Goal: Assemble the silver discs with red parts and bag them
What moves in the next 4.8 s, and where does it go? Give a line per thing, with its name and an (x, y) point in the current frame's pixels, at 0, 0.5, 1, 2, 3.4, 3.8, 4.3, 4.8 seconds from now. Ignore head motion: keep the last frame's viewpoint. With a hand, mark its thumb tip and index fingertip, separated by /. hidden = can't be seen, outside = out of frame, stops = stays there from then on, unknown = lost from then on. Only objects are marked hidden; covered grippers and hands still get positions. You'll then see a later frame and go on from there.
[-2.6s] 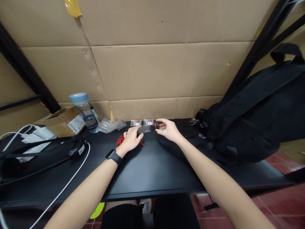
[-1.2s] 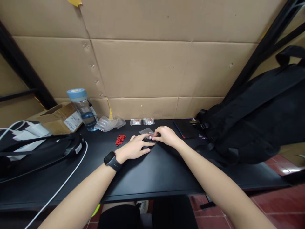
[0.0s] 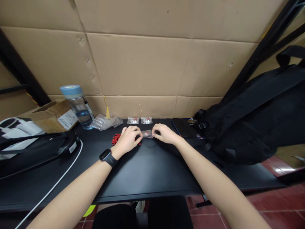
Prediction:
small clear plastic bag: (147, 134) (145, 134) (141, 135) (143, 133) (144, 131) (163, 119) (157, 121) (153, 120)
left hand: (141, 137)/(142, 138) (139, 136)/(138, 140) (138, 135)/(137, 139) (135, 135)/(139, 126) (140, 134)/(138, 124) (139, 135)/(139, 129) (136, 135)/(139, 137) (139, 143)/(139, 143)
right hand: (152, 135)/(152, 136) (151, 135)/(149, 126) (148, 139)/(145, 135) (149, 135)/(148, 130) (147, 133)/(149, 126) (167, 121)/(169, 115) (161, 123)/(160, 124) (161, 131)/(158, 128)

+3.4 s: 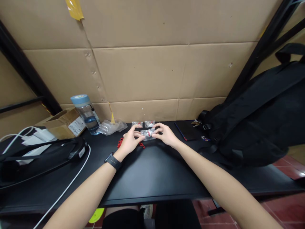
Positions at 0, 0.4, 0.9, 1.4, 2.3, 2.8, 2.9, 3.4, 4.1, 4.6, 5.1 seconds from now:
small clear plastic bag: (148, 134) (167, 122) (161, 124) (157, 123) stops
silver disc: hidden (164, 131) (164, 131) (164, 131) (153, 133) (146, 135) (145, 134) (144, 135) stops
small red part: hidden hidden hidden hidden (145, 148) (144, 135) (144, 135) (144, 135) hidden hidden hidden
small red part: hidden hidden hidden hidden hidden (138, 148) (138, 148) (138, 148) (142, 135) (143, 135) (146, 136)
left hand: (145, 138)/(142, 128) (143, 139)/(143, 132) (140, 139)/(144, 140) (144, 146)/(144, 147) (145, 148)/(145, 149) (145, 136)/(142, 131) (146, 137)/(143, 131) (146, 136)/(142, 129) (142, 137)/(145, 132) (144, 136)/(140, 129) (145, 136)/(141, 130)
right hand: (151, 137)/(153, 129) (170, 123)/(172, 118) (164, 126)/(164, 127) (165, 134)/(162, 131) (155, 139)/(151, 131) (147, 142)/(146, 130) (146, 142)/(145, 130) (146, 142)/(144, 132) (145, 141)/(148, 133) (145, 142)/(148, 134) (148, 135)/(147, 138)

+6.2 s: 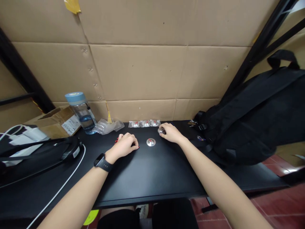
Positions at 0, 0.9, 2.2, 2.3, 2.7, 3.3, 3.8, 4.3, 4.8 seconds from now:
silver disc: (151, 142) (151, 142) (151, 142) (151, 142) (151, 143) (148, 135) (145, 139) (151, 136) (152, 134)
silver disc: (161, 130) (141, 135) (143, 140) (143, 140) (143, 143) (142, 135) (143, 138) (151, 135) (152, 133)
left hand: (138, 147)/(137, 148) (144, 136)/(139, 131) (142, 135)/(141, 129) (146, 140)/(145, 132) (142, 142)/(142, 142) (139, 134)/(139, 135) (143, 138)/(143, 138) (110, 130)/(111, 124) (102, 129)/(104, 125)
right hand: (160, 134)/(160, 130) (143, 142)/(142, 130) (147, 138)/(146, 140) (147, 138)/(146, 139) (149, 140)/(148, 136) (148, 133)/(150, 134) (145, 135)/(145, 133) (148, 136)/(149, 131) (150, 134)/(151, 129)

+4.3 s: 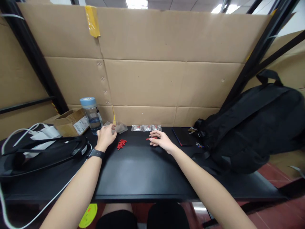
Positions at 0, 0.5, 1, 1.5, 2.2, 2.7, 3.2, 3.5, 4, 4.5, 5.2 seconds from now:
silver disc: (152, 139) (153, 137) (154, 138) (160, 131) (157, 138) (156, 145) (153, 146) (149, 145) hidden hidden hidden
silver disc: (152, 139) (153, 137) (154, 138) (160, 131) (158, 138) (156, 145) (153, 146) (149, 145) hidden hidden hidden
small clear plastic bag: hidden hidden hidden (132, 127) (144, 139) (145, 141) (145, 142) (145, 141) (148, 146) (146, 141) (145, 141)
left hand: (115, 132)/(116, 127) (108, 131)/(110, 127) (111, 130)/(113, 125) (130, 130)/(133, 124) (145, 153)/(148, 148) (144, 156)/(149, 150) (143, 160)/(150, 154) (143, 160)/(151, 153) (138, 151)/(145, 149) (140, 143)/(139, 146) (139, 145)/(142, 132)
right hand: (149, 139)/(150, 134) (151, 137)/(152, 133) (153, 138)/(153, 133) (156, 131)/(158, 125) (155, 144)/(153, 138) (154, 152)/(154, 148) (149, 153)/(151, 149) (150, 149)/(151, 146) (149, 141)/(148, 139) (151, 140)/(152, 145) (148, 143)/(146, 137)

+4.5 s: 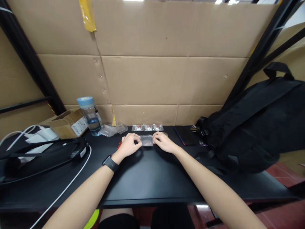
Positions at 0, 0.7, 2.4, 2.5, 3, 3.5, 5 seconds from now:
small clear plastic bag: (147, 141) (146, 141) (159, 127) stops
silver disc: (164, 135) (164, 135) (164, 135) (163, 135) (163, 132) (140, 137) (149, 147)
small red part: hidden hidden hidden hidden (135, 132) (141, 136) (149, 144)
left hand: (141, 143)/(140, 146) (140, 145)/(143, 132) (124, 141)/(125, 141) (124, 138)/(124, 140) (133, 135)/(134, 133) (141, 137)/(141, 138) (127, 143)/(127, 143)
right hand: (152, 140)/(154, 144) (149, 143)/(147, 137) (164, 138)/(164, 134) (163, 138)/(163, 135) (162, 135)/(163, 131) (140, 143)/(142, 137) (163, 137)/(163, 134)

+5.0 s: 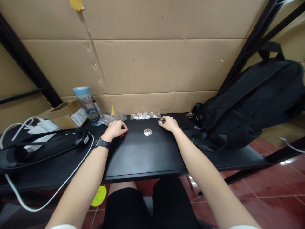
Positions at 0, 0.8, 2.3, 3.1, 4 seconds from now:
silver disc: (161, 122) (141, 121) (142, 125) (141, 129) (141, 128)
left hand: (126, 130)/(126, 131) (141, 125)/(138, 122) (141, 126)/(139, 120) stops
right hand: (160, 124)/(160, 121) (141, 128)/(142, 120) (143, 124)/(143, 128) (145, 129)/(145, 126) (141, 127)/(143, 126)

